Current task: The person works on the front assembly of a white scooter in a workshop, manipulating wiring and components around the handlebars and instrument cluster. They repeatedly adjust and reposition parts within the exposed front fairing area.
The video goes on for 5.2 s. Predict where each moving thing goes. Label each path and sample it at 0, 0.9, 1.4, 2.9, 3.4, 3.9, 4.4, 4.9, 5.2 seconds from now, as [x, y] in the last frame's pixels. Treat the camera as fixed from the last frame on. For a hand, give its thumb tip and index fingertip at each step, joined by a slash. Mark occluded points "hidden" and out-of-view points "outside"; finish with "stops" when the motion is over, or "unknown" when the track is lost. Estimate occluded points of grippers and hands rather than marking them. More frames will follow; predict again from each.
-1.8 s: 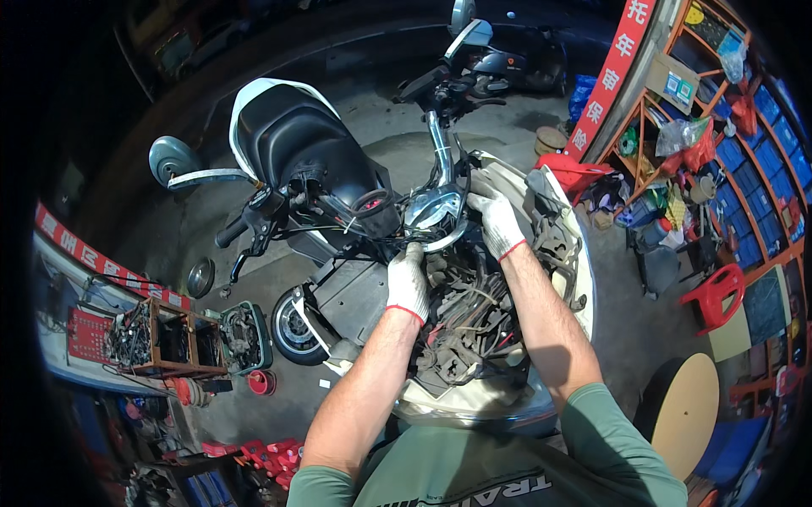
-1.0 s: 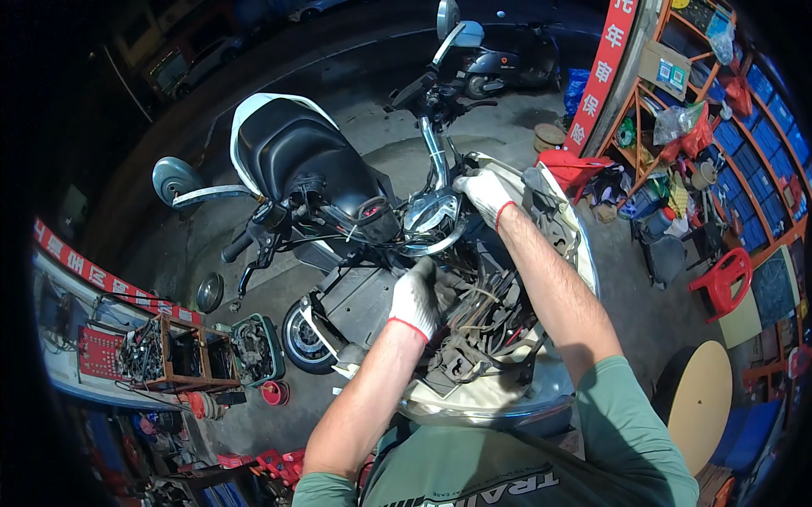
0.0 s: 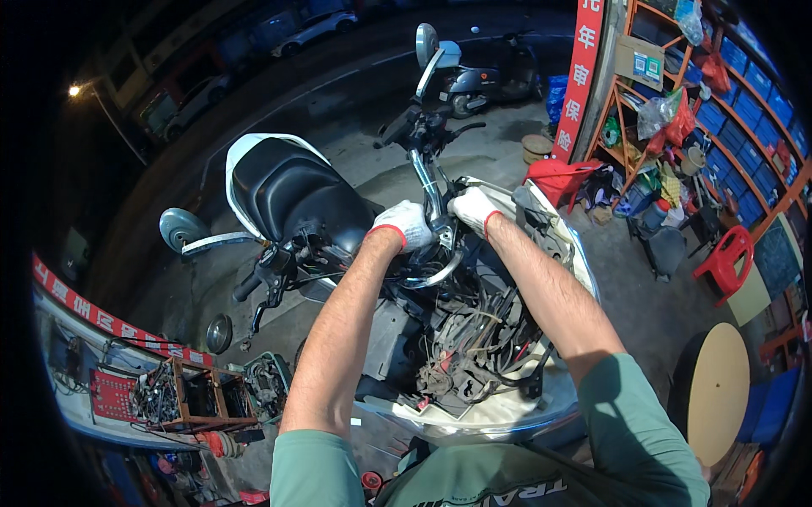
left hand: [436, 240]/[420, 227] [433, 240]/[423, 226] [424, 223]/[425, 223] [440, 218]/[433, 222] [433, 216]/[434, 219] stops

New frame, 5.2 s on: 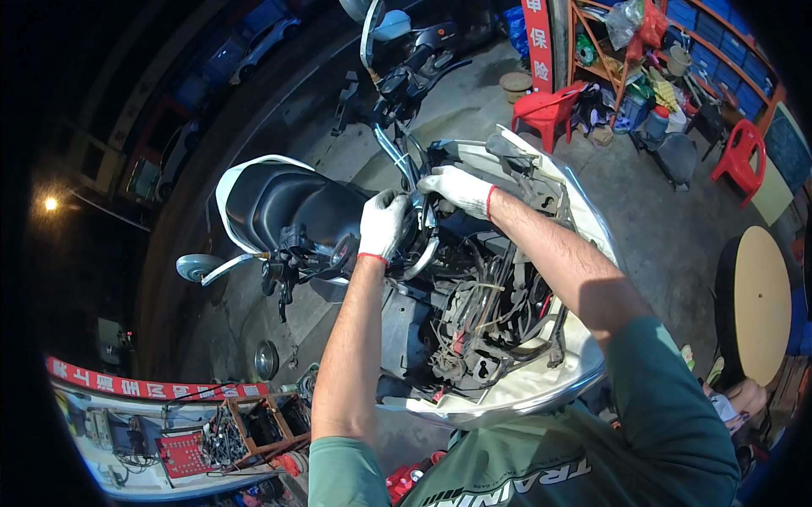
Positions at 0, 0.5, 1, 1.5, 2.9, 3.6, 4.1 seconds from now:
left hand: [404, 194]/[410, 200] [415, 190]/[401, 190] [427, 188]/[405, 200] [426, 188]/[400, 202] [413, 177]/[412, 186] [412, 181]/[406, 187] [404, 180]/[402, 189]

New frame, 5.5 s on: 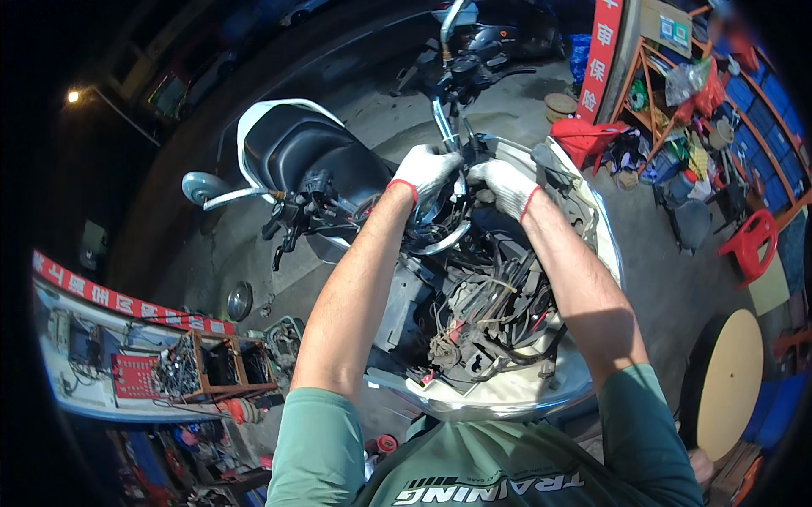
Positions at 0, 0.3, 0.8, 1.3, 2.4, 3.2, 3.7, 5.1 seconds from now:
chrome instrument gauge housing: [439, 200] [449, 200] [459, 199] [467, 199] [439, 197] stops
left hand: [457, 160]/[450, 170] [466, 154]/[459, 170] [469, 150]/[462, 165] [470, 151]/[465, 168] [445, 154]/[454, 165] [448, 155]/[454, 169] [456, 154]/[459, 168] [442, 149]/[451, 160]
right hand: [468, 172]/[462, 177] [477, 173]/[472, 176] [485, 177]/[474, 174] [486, 178]/[476, 171] [465, 189]/[467, 187] stops

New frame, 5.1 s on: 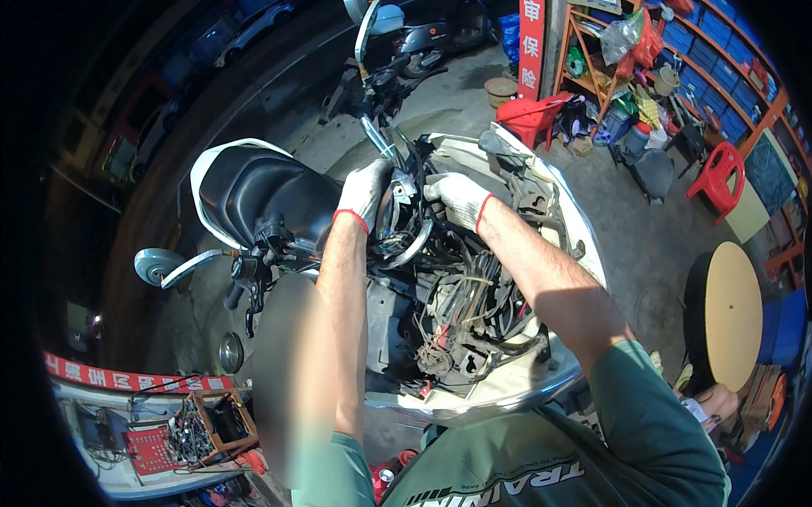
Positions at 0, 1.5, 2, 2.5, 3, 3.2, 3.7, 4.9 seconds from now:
left hand: [387, 161]/[398, 169] [375, 162]/[385, 174] [378, 162]/[388, 179] [381, 163]/[389, 172] [385, 161]/[381, 180] [388, 162]/[379, 179] [398, 165]/[389, 184] [400, 172]/[393, 183]
right hand: [421, 189]/[414, 189] [416, 192]/[413, 192] [414, 194]/[405, 188] [413, 188]/[413, 194] [416, 186]/[420, 191] [418, 180]/[416, 184] [429, 181]/[427, 180] [435, 181]/[436, 158]

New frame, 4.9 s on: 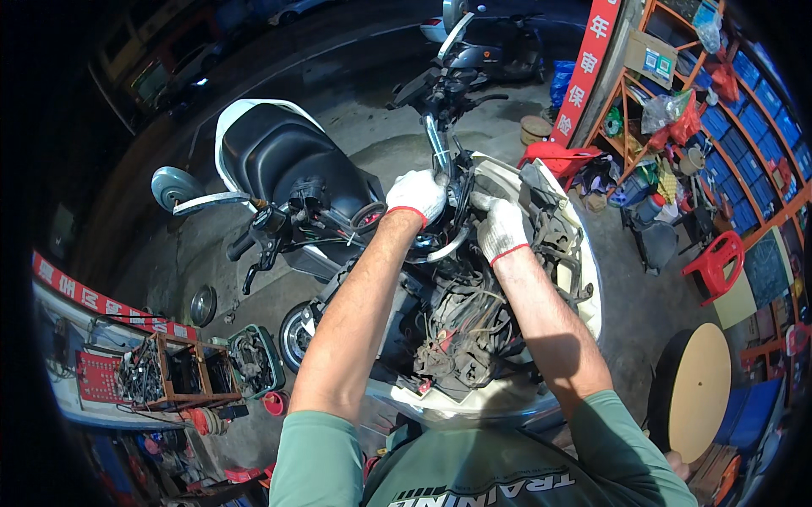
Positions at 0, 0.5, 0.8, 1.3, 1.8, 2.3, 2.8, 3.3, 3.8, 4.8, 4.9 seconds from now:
left hand: [444, 177]/[432, 185] [438, 185]/[428, 192] [438, 187]/[429, 193] [438, 189]/[431, 193] [440, 196]/[434, 193] [438, 191]/[437, 179] [399, 264]/[410, 259] [402, 246]/[413, 252] [408, 241]/[418, 254] stops
right hand: [473, 195]/[479, 175] [469, 198]/[474, 174] [469, 201]/[475, 176] [468, 199]/[472, 174] [469, 191]/[463, 166] [470, 202]/[450, 180] [469, 204]/[449, 182] [470, 204]/[453, 189] [466, 200]/[461, 177] [460, 198]/[454, 194] [459, 197]/[454, 194]

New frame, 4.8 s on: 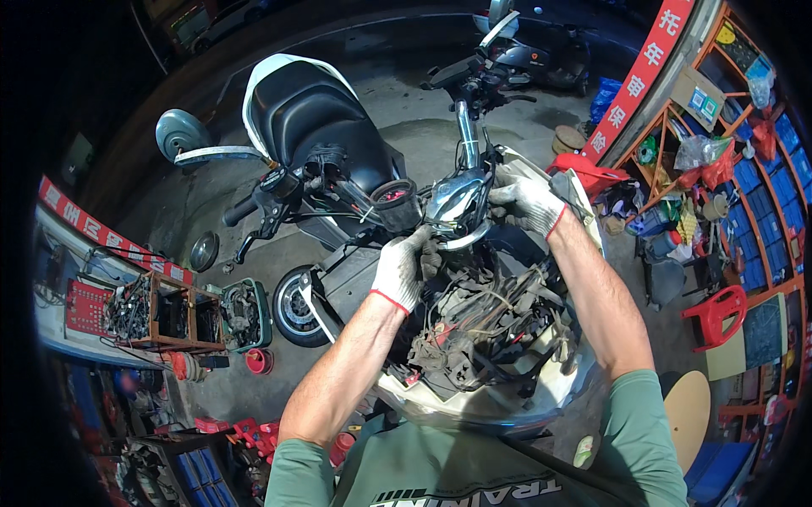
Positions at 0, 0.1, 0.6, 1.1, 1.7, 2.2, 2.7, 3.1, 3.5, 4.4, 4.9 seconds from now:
left hand: [423, 224]/[429, 239] [424, 225]/[430, 239] [431, 236]/[434, 247] [419, 221]/[425, 235] [423, 220]/[429, 233] [424, 222]/[430, 232] [424, 222]/[427, 242] [459, 177]/[455, 160] [458, 181]/[472, 163] [458, 192]/[481, 176] [464, 207]/[472, 173]
right hand: [488, 192]/[481, 187] [487, 191]/[481, 187] [485, 193]/[480, 189] [481, 246]/[479, 244] [471, 253]/[478, 248] [479, 240]/[486, 235] [476, 242]/[483, 236] [474, 242]/[480, 238] [474, 240]/[481, 235] [476, 243]/[484, 238] [470, 247]/[479, 241]

